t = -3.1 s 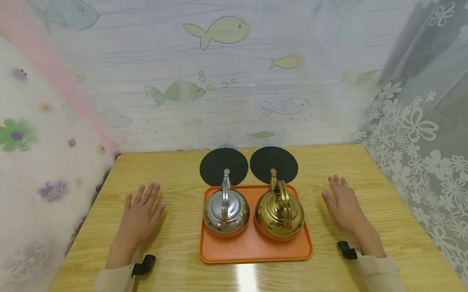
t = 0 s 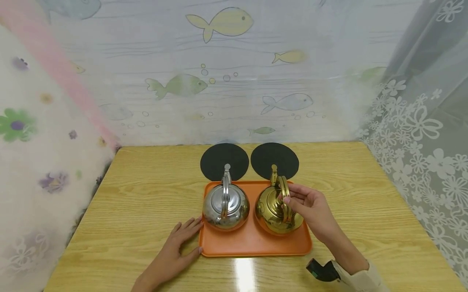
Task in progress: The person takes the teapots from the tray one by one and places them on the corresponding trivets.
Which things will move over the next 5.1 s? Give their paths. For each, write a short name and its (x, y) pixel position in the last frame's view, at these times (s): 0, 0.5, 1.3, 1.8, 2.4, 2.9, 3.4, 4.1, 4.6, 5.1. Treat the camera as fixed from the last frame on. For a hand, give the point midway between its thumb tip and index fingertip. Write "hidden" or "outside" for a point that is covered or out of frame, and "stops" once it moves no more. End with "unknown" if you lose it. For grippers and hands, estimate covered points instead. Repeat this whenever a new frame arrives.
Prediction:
gold teapot: (279, 208) (280, 207) (277, 210) (278, 210) (278, 206) (278, 203) (279, 197) (278, 191) (277, 187) (275, 181)
right hand: (281, 192) (282, 193) (281, 194) (283, 193) (281, 189) (281, 185) (282, 180) (281, 174) (278, 167) (276, 163)

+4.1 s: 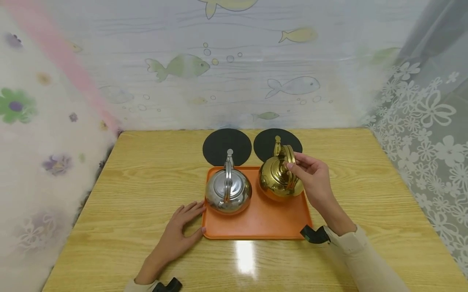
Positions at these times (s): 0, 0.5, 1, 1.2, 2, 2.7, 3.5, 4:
gold teapot: (282, 176) (280, 172) (278, 167) (279, 166) (278, 162) (278, 160) (276, 156) (275, 153)
right hand: (285, 160) (282, 153) (281, 149) (280, 147) (279, 143) (279, 142) (278, 136) (277, 132)

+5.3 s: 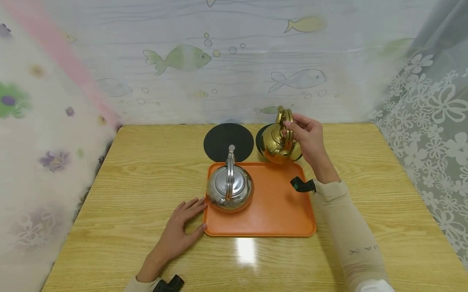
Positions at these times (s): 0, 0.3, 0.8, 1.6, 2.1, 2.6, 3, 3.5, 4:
gold teapot: (281, 141) (281, 138) (282, 131) (282, 131) (280, 133) stops
right hand: (284, 119) (285, 116) (285, 109) (285, 108) (282, 110) (283, 111) stops

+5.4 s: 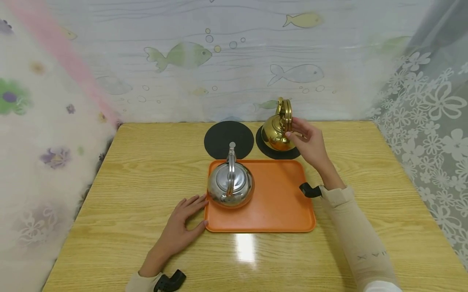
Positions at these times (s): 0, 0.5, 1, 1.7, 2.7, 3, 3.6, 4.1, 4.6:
right hand: (285, 125) (286, 133) (284, 143) (272, 160) (251, 177) (244, 179) (234, 176) (231, 169) (228, 168)

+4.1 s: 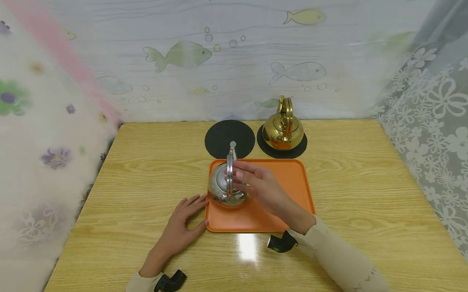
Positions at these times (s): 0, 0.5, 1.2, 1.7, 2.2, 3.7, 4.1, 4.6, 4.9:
silver teapot: (231, 183) (232, 183) (230, 181) (231, 182) (230, 182) (231, 181) (231, 180) (234, 176) (236, 171)
right hand: (232, 168) (228, 168) (227, 165) (228, 166) (226, 167) (228, 166) (228, 164) (234, 158) (236, 154)

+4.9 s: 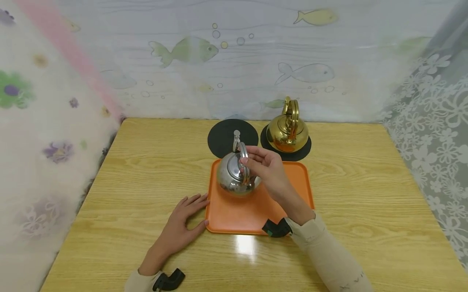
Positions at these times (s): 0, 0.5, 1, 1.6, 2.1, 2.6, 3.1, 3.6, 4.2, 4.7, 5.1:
silver teapot: (239, 173) (241, 165) (242, 160) (241, 153) (237, 147) (235, 144) (235, 143) (234, 141) (234, 136) (232, 133) (232, 130)
right hand: (239, 155) (243, 147) (245, 140) (244, 135) (240, 129) (236, 126) (236, 127) (234, 124) (232, 118) (230, 114) (229, 110)

